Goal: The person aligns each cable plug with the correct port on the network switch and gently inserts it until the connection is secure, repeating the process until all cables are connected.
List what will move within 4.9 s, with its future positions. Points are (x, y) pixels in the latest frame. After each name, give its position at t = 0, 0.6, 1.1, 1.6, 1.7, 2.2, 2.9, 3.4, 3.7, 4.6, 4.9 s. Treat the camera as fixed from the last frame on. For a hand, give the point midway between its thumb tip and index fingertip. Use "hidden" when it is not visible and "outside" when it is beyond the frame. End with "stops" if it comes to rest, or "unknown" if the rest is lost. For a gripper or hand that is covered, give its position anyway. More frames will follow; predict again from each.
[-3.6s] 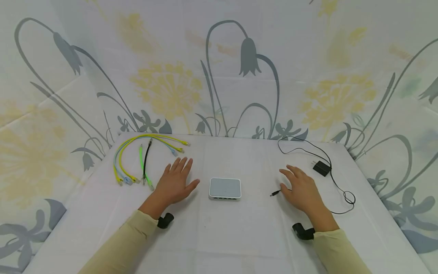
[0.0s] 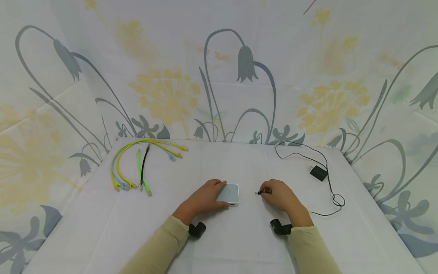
right hand: (263, 193) (261, 194) (257, 194) (253, 194) (252, 194) (248, 194) (245, 195) (244, 195) unknown

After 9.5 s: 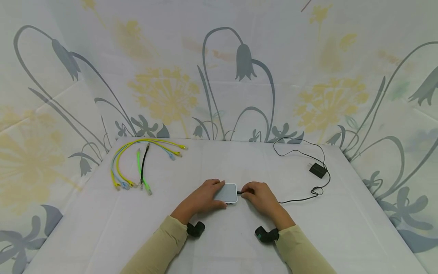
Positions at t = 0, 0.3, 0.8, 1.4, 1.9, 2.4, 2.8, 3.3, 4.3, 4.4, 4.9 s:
left hand: (228, 192) (228, 192) (228, 192) (228, 192) (228, 192) (228, 192) (228, 193) (222, 192) (214, 197) (214, 196) (215, 186)
right hand: (243, 193) (243, 193) (242, 193) (242, 193) (241, 192) (241, 192) (241, 191) (234, 184) (228, 186) (229, 186) (233, 186)

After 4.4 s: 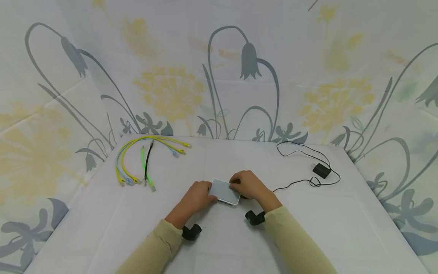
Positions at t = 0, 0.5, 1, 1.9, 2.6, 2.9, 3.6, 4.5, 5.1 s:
white and gray network switch: (224, 192) (227, 190) (229, 187) stops
left hand: (217, 194) (217, 185) (220, 179) (225, 178) (225, 178) (225, 178) (224, 177) (203, 170) (187, 168)

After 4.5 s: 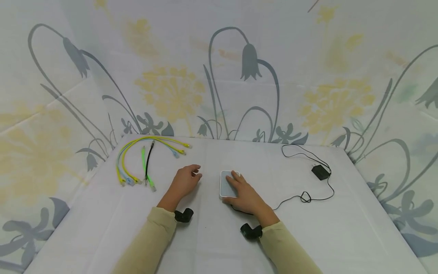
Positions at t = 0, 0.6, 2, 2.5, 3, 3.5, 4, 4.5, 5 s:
short black ethernet cable: (147, 163) (147, 163) (147, 163) (148, 163) (146, 162) (145, 163) (145, 164) (152, 164) (158, 166)
left hand: (203, 170) (187, 169) (155, 173) (152, 176) (151, 179) (151, 180) (154, 180) (165, 177) (176, 177)

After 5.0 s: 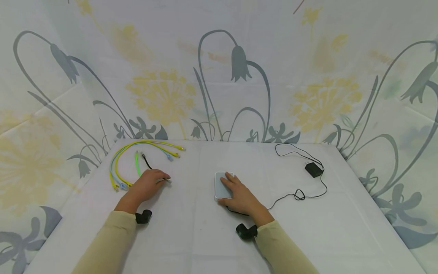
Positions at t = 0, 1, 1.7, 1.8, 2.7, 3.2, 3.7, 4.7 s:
short black ethernet cable: (151, 169) (160, 171) (167, 175) (168, 176) (176, 178) (180, 181) (182, 185) (185, 188)
left hand: (171, 180) (185, 178) (193, 177) (194, 177) (203, 179) (208, 182) (212, 186) (215, 189)

